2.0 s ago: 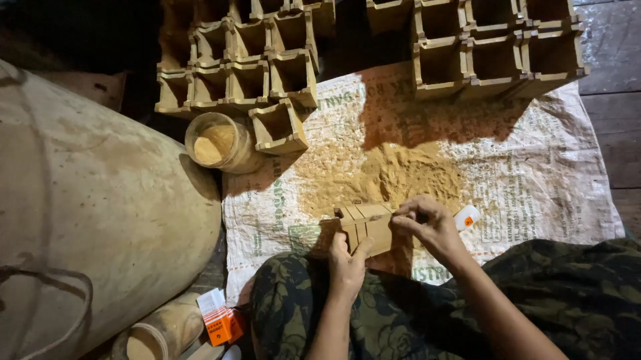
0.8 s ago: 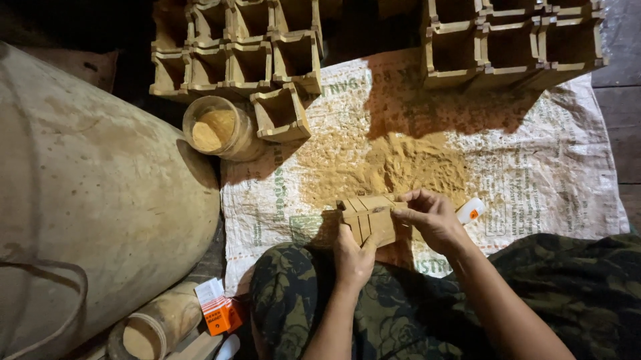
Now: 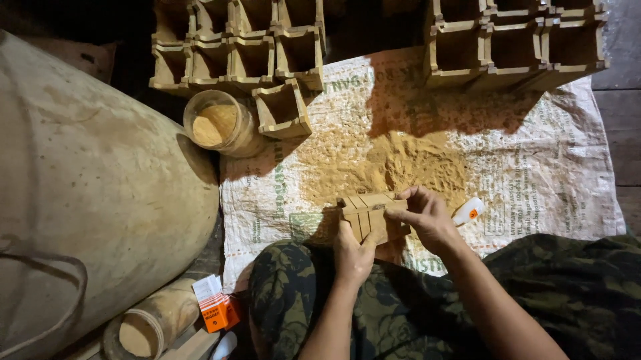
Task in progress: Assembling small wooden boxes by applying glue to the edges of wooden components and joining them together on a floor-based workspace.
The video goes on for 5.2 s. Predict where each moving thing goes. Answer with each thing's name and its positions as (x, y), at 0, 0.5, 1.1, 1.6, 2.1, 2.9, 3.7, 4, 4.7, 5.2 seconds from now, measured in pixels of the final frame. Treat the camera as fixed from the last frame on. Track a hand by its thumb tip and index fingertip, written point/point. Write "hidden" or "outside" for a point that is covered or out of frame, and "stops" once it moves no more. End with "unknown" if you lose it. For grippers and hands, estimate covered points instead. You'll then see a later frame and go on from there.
right hand: (385, 217)/(397, 199) (403, 207)/(408, 186) (422, 200)/(423, 201) (377, 237)/(376, 216) (424, 205)/(427, 192) (377, 227)/(376, 210) (371, 239)/(367, 217) (377, 240)/(375, 220) (390, 227)/(389, 212) (411, 197)/(409, 194)

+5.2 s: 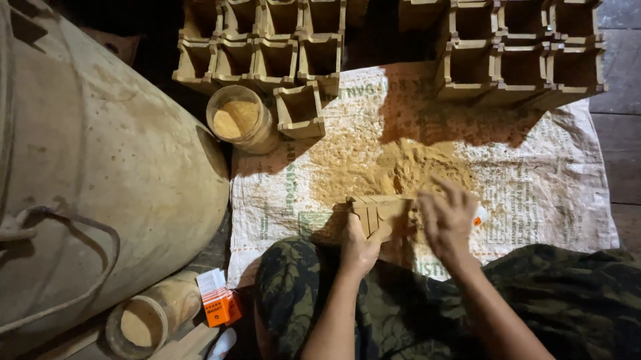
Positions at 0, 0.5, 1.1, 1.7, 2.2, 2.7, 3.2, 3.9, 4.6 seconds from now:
small slotted wooden box: (381, 217) (385, 219) (379, 220) (369, 214) (395, 224) (385, 222) (393, 224) (398, 224) (387, 223)
left hand: (388, 231)/(371, 217) (388, 228)/(371, 221) (376, 237)/(370, 217) (383, 225)/(364, 219) (404, 243)/(385, 225) (389, 246)/(390, 220) (388, 247)/(385, 223) (398, 240)/(387, 220) (393, 240)/(388, 212)
right hand: (420, 198)/(417, 196) (434, 199)/(435, 202) (387, 196)/(386, 188) (428, 202)/(425, 194) (429, 199)/(432, 197) (390, 218)/(397, 210) (402, 195)/(399, 189) (417, 203)/(417, 203) (388, 201)/(386, 188)

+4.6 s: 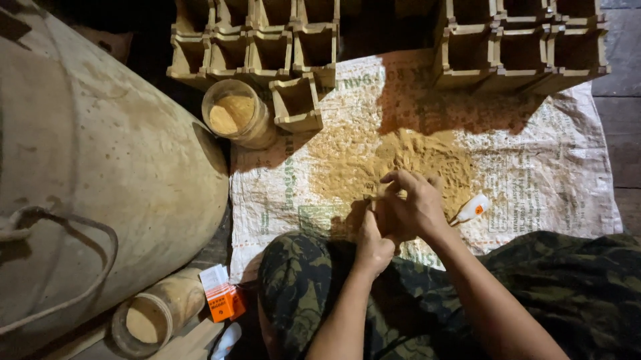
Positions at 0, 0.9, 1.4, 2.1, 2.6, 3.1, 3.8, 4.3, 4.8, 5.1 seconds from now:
small slotted wooden box: (387, 215) (397, 216) (385, 213) (399, 217) (400, 217) (394, 215) (399, 217) stops
left hand: (393, 232)/(387, 205) (404, 232)/(387, 212) (391, 236)/(386, 211) (404, 233)/(386, 211) (403, 232)/(385, 214) (401, 234)/(384, 213) (406, 233)/(387, 210) stops
right hand: (387, 193)/(385, 180) (427, 193)/(432, 194) (392, 213)/(394, 197) (447, 195)/(446, 188) (429, 213)/(434, 192) (403, 237)/(403, 214) (446, 195)/(445, 186) (441, 194)/(441, 196) (428, 213)/(436, 197) (427, 211)/(436, 194)

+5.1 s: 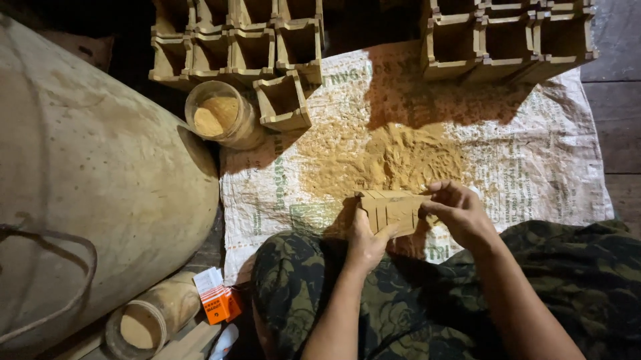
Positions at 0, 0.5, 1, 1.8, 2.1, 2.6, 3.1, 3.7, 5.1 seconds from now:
right hand: (419, 206)/(428, 188) (419, 200)/(424, 188) (426, 200)/(431, 194) (413, 202)/(419, 190) (416, 203)/(422, 186) (409, 210)/(417, 187) (435, 188)/(436, 181) (409, 202)/(408, 198) (417, 185)/(417, 185)

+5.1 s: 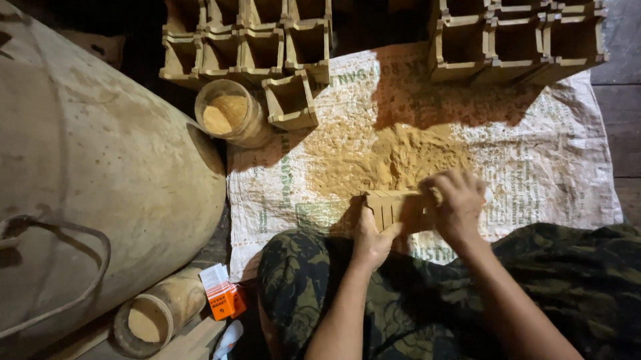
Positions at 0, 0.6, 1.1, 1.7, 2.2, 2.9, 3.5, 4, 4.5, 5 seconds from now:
small white glue bottle: (480, 199) (480, 199) (480, 199) (480, 199) (462, 210) (438, 225) (430, 231) (430, 226) (407, 231) (400, 231)
left hand: (399, 228)/(383, 207) (387, 235)/(377, 206) (391, 230)/(380, 203) (391, 235)/(382, 210) (406, 228)/(386, 212) (407, 232)/(385, 218) (408, 233)/(386, 209) (416, 236)/(391, 205) (405, 240)/(390, 219) (407, 241)/(390, 217)
right hand: (424, 188)/(423, 187) (392, 218)/(393, 203) (389, 220)/(395, 213) (400, 180)/(401, 173) (486, 219)/(473, 196) (429, 232)/(437, 214) (431, 230)/(432, 221) (427, 234)/(432, 221) (416, 235)/(412, 228) (408, 237)/(406, 227)

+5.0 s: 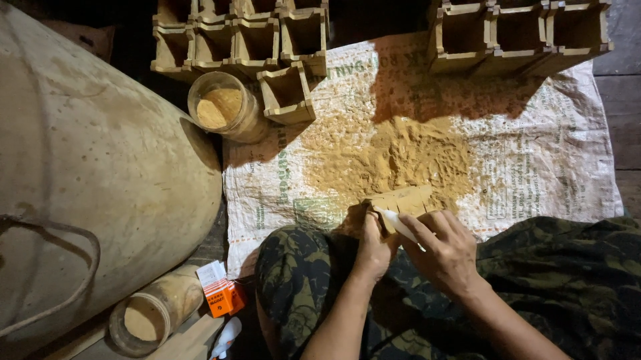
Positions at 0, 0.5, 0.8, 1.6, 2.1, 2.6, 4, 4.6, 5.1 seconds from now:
small white glue bottle: (400, 225) (397, 225) (396, 225) (401, 226) (396, 227) (401, 227) (416, 223) (425, 219) (432, 218)
right hand: (407, 231)/(405, 221) (404, 232)/(401, 221) (403, 233)/(400, 220) (408, 234)/(403, 220) (402, 233)/(399, 222) (405, 232)/(403, 222) (420, 227)/(419, 221) (430, 221)/(427, 217) (432, 221)/(433, 215)

